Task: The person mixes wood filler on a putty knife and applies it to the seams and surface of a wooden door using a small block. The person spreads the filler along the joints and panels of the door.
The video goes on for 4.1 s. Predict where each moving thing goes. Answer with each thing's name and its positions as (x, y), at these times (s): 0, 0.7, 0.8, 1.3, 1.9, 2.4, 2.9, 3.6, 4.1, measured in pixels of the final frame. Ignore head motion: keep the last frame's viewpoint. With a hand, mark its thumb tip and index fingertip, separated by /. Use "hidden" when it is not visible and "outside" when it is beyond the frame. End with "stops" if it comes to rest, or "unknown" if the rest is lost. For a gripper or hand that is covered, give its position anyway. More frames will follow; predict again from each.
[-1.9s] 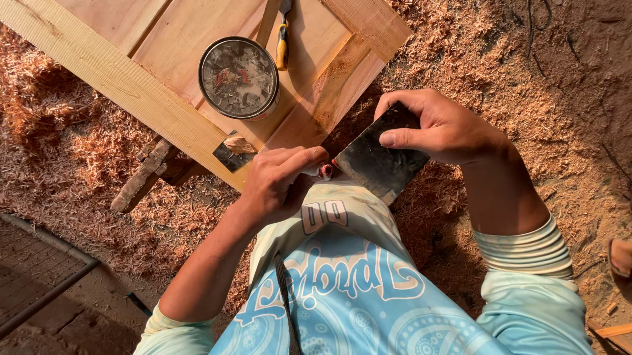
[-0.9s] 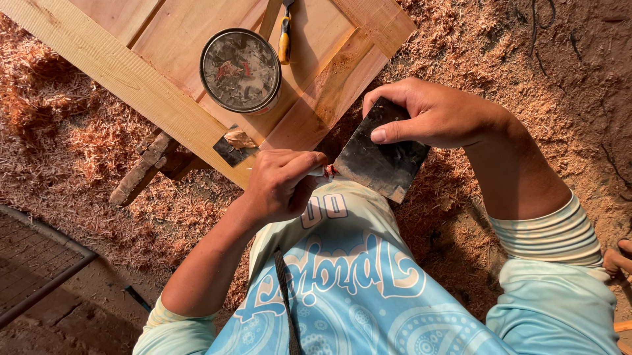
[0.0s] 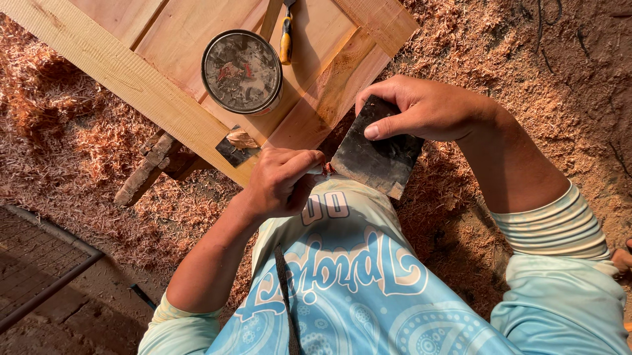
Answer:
white hardener tube with red nozzle: (316, 170) (296, 143) (285, 138) (286, 134) (307, 121) (312, 134) (321, 150) (322, 159) (316, 163)
dark metal scraper blade: (377, 150) (384, 134) (383, 133) (374, 136) (371, 132) (375, 137) (381, 148) (381, 149) (375, 147)
left hand: (312, 170)/(324, 162) (307, 164)/(300, 117) (294, 156)/(292, 109) (295, 139)/(289, 109) (310, 141)/(309, 122) (316, 146)/(316, 133) (321, 164)/(322, 150) (307, 173)/(313, 157) (306, 178)/(296, 169)
right hand: (367, 137)/(361, 130) (385, 111)/(374, 107) (385, 111)/(375, 105) (376, 113)/(369, 107) (374, 110)/(368, 102) (381, 115)/(374, 106) (388, 127)/(382, 117) (376, 133)/(370, 123) (363, 135)/(358, 126)

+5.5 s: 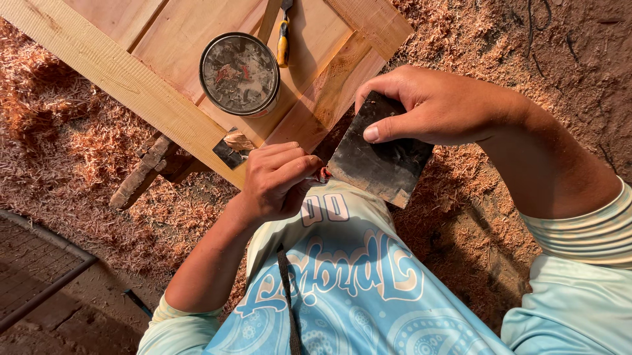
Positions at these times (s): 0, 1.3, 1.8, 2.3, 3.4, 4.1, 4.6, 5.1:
white hardener tube with red nozzle: (317, 176) (256, 41) (248, 78) stops
dark metal scraper blade: (380, 151) (357, 139) (340, 158) (338, 181) (359, 274) (260, 313) (208, 329) (210, 338)
metal putty plate with tan filler: (233, 149) (233, 149) (233, 149) (230, 148) (299, 262) (247, 278) (220, 275) (225, 291)
left hand: (316, 178)/(317, 163) (250, 55)/(230, 2) (199, 141)/(194, 128) (236, 166)/(216, 137) (279, 240)/(291, 233) (239, 265)/(251, 264) (209, 263)/(226, 261) (210, 276)/(227, 272)
right hand: (366, 138)/(358, 127) (363, 117)/(361, 112) (346, 139)/(347, 141) (343, 166)/(344, 165) (367, 276)/(354, 272) (273, 323)/(252, 315) (226, 338)/(199, 328) (234, 347)/(199, 333)

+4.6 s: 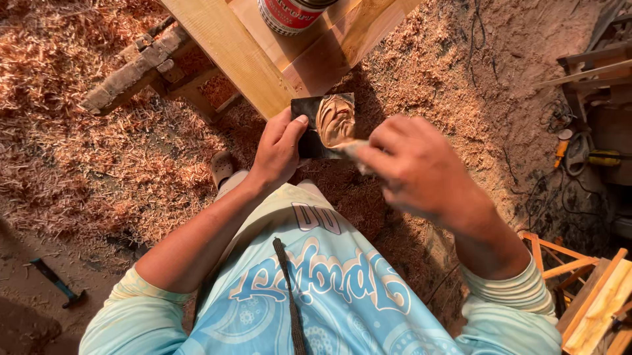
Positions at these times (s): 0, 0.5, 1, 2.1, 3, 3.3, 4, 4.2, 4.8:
dark metal scraper blade: (352, 149) (354, 158) (370, 159) (383, 173) (410, 149) (389, 158) (427, 162) (400, 160) (424, 136)
metal putty plate with tan filler: (324, 126) (336, 138) (339, 146) (352, 156) (341, 133) (344, 130) (338, 119) (355, 134) (354, 164)
left hand: (305, 118)/(319, 122) (316, 124)/(330, 125) (319, 130)/(316, 144) (330, 142)/(333, 149) (308, 122)/(321, 125) (314, 121)/(324, 127) (307, 105)/(316, 109) (325, 110)/(335, 115) (343, 127)/(348, 125)
right hand: (367, 160)/(345, 144) (378, 168)/(350, 145) (392, 177)/(366, 161) (389, 182)/(372, 171) (413, 152)/(408, 143) (389, 173)/(384, 159) (431, 167)/(427, 159) (413, 147)/(398, 142) (433, 128)/(434, 117)

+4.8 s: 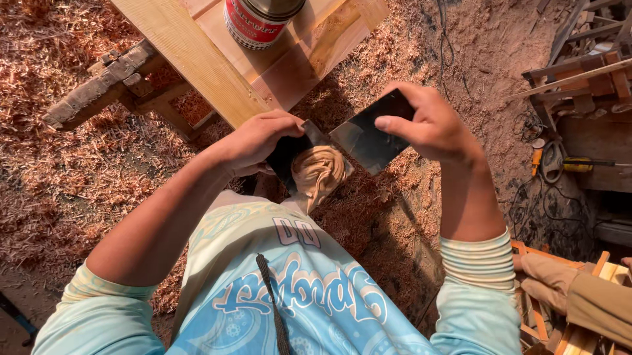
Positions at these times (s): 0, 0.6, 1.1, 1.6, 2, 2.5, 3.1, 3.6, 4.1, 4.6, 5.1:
dark metal scraper blade: (373, 133) (348, 145) (441, 154) (416, 167) (411, 154) (386, 147) (355, 158) (360, 161) (405, 131) (385, 152) (405, 123)
metal putty plate with tan filler: (311, 165) (313, 155) (339, 121) (376, 124) (362, 106) (335, 133) (324, 135) (327, 134) (331, 119) (329, 112) (311, 90)
left hand: (298, 129)/(305, 129) (307, 117)/(309, 135) (306, 90)/(318, 100) (354, 108)/(359, 109) (336, 93)/(342, 96) (316, 125)/(322, 134) (313, 123)/(318, 134) (313, 125)/(319, 134) (302, 110)/(310, 114) (304, 104)/(314, 110) (285, 78)/(289, 84)
right hand: (380, 125)/(381, 116) (345, 140)/(350, 134) (463, 168)/(464, 151) (409, 180)/(421, 161) (420, 155)/(413, 146) (381, 155)/(382, 141) (361, 157)/(361, 145) (373, 160)/(360, 148) (404, 130)/(398, 120) (381, 162)/(377, 145) (406, 127)/(409, 120)

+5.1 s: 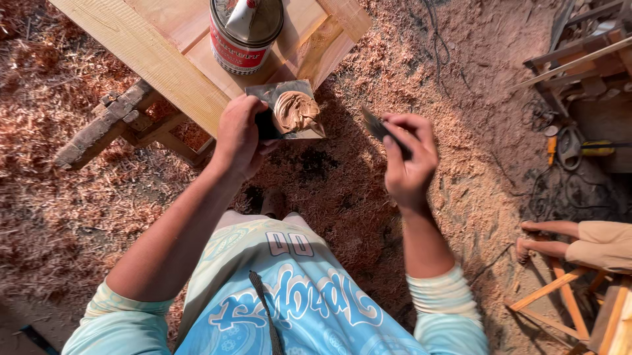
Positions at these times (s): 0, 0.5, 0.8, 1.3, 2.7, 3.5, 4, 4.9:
dark metal scraper blade: (383, 131) (319, 140) (321, 147) (320, 149) (270, 126) (250, 119) (235, 127) (235, 125)
metal putty plate with tan filler: (286, 110) (281, 121) (281, 130) (246, 106) (198, 163) (200, 137) (192, 121) (200, 117)
left hand: (259, 102)/(264, 107) (264, 110)/(267, 99) (267, 125)/(267, 115) (218, 106)/(227, 98) (175, 164)/(184, 161) (181, 134)/(189, 132) (176, 112)/(183, 112) (184, 107)/(187, 113)
right hand: (384, 135)/(387, 128) (332, 141)/(320, 136) (321, 164)/(317, 155) (322, 148)/(319, 149) (274, 136)/(269, 128) (257, 126)/(252, 116) (244, 126)/(240, 130) (238, 128)/(231, 121)

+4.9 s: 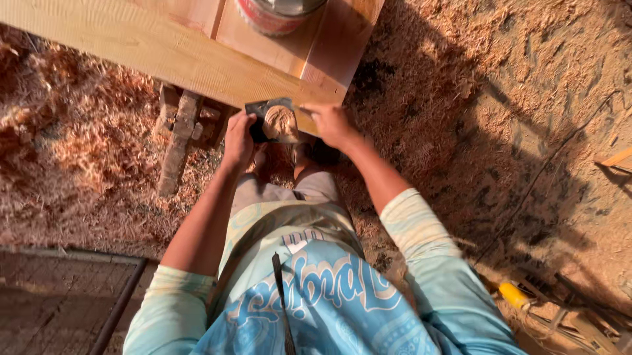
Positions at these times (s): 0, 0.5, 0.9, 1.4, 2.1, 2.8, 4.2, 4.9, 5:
dark metal scraper blade: (307, 111) (318, 141) (334, 87) (324, 94) (358, 91) (304, 102) (324, 95) (341, 97) (342, 92)
metal putty plate with tan filler: (273, 121) (288, 110) (275, 105) (269, 130) (272, 138) (266, 136) (283, 142) stops
left hand: (252, 116)/(259, 122) (269, 97)/(274, 102) (254, 97)/(262, 101) (250, 126)/(256, 131) (254, 137)/(260, 143) (246, 134)/(251, 138) (262, 135)/(267, 136) stops
right hand: (313, 115)/(301, 108) (338, 140)/(315, 136) (346, 100)/(337, 94) (336, 98)/(330, 101) (368, 101)/(355, 97) (316, 105)/(307, 101) (331, 97)/(324, 91) (350, 112)/(343, 109) (346, 102)/(339, 98)

